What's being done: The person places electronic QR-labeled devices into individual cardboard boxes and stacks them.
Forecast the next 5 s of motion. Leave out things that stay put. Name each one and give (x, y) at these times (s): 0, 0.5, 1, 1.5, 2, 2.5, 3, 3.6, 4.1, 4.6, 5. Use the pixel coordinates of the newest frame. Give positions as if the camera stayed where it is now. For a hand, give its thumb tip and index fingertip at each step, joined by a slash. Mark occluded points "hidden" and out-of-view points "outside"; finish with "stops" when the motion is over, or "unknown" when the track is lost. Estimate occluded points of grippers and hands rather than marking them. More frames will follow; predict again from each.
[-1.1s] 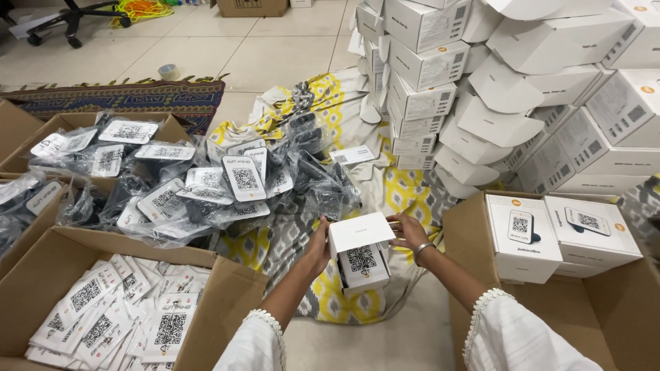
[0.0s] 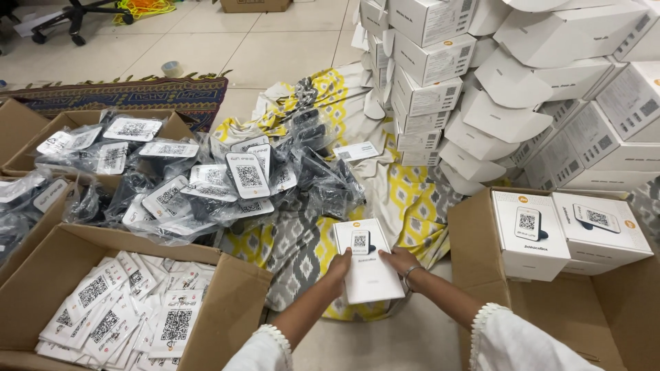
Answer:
white product box with QR device picture: (366, 259) (363, 237) (357, 233) (360, 250) (540, 236) (607, 349) (595, 324) (608, 319) (609, 303) (596, 300) (596, 300)
left hand: (349, 248)/(358, 257) (336, 213)/(345, 221) (342, 224)/(338, 224) (357, 267)/(331, 236) (491, 271)/(525, 215) (554, 324)/(591, 303) (551, 290)/(568, 283) (543, 284)/(568, 280) (552, 289)/(568, 283) (506, 262)/(538, 244) (352, 205)/(340, 183)
right hand: (380, 252)/(382, 258) (376, 208)/(379, 221) (371, 218)/(381, 215) (376, 262)/(372, 223) (531, 286)/(599, 248) (628, 344)/(601, 346) (597, 322)/(631, 361) (566, 328)/(570, 293) (557, 301)/(568, 284) (573, 287)/(578, 283) (417, 233)/(413, 228)

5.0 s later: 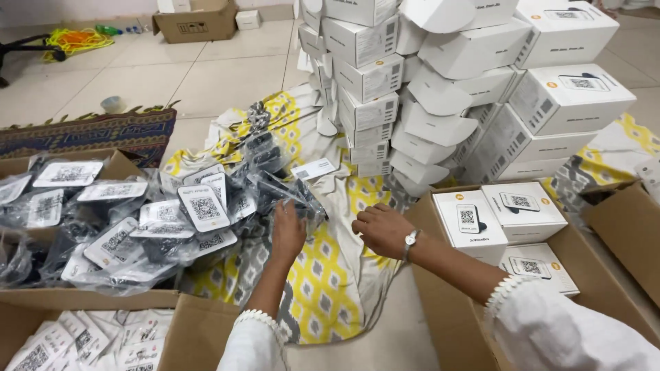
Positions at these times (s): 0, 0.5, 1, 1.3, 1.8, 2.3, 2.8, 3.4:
white product box with QR device picture: (570, 98) (570, 98) (534, 113) (466, 147) (347, 245) (335, 278) (341, 276) (321, 270)
left hand: (305, 219)/(290, 200) (407, 173)/(393, 162) (530, 108)/(492, 111) (453, 140)/(429, 143) (325, 259)/(329, 263) (310, 279)/(311, 294) (300, 265)/(302, 271) (307, 288)/(285, 247)
right hand: (366, 236)/(361, 233) (527, 114)/(542, 118) (612, 120)/(574, 128) (542, 150)/(525, 158) (355, 229)/(364, 224) (338, 266)/(357, 271) (367, 263)/(373, 266) (317, 235)/(308, 247)

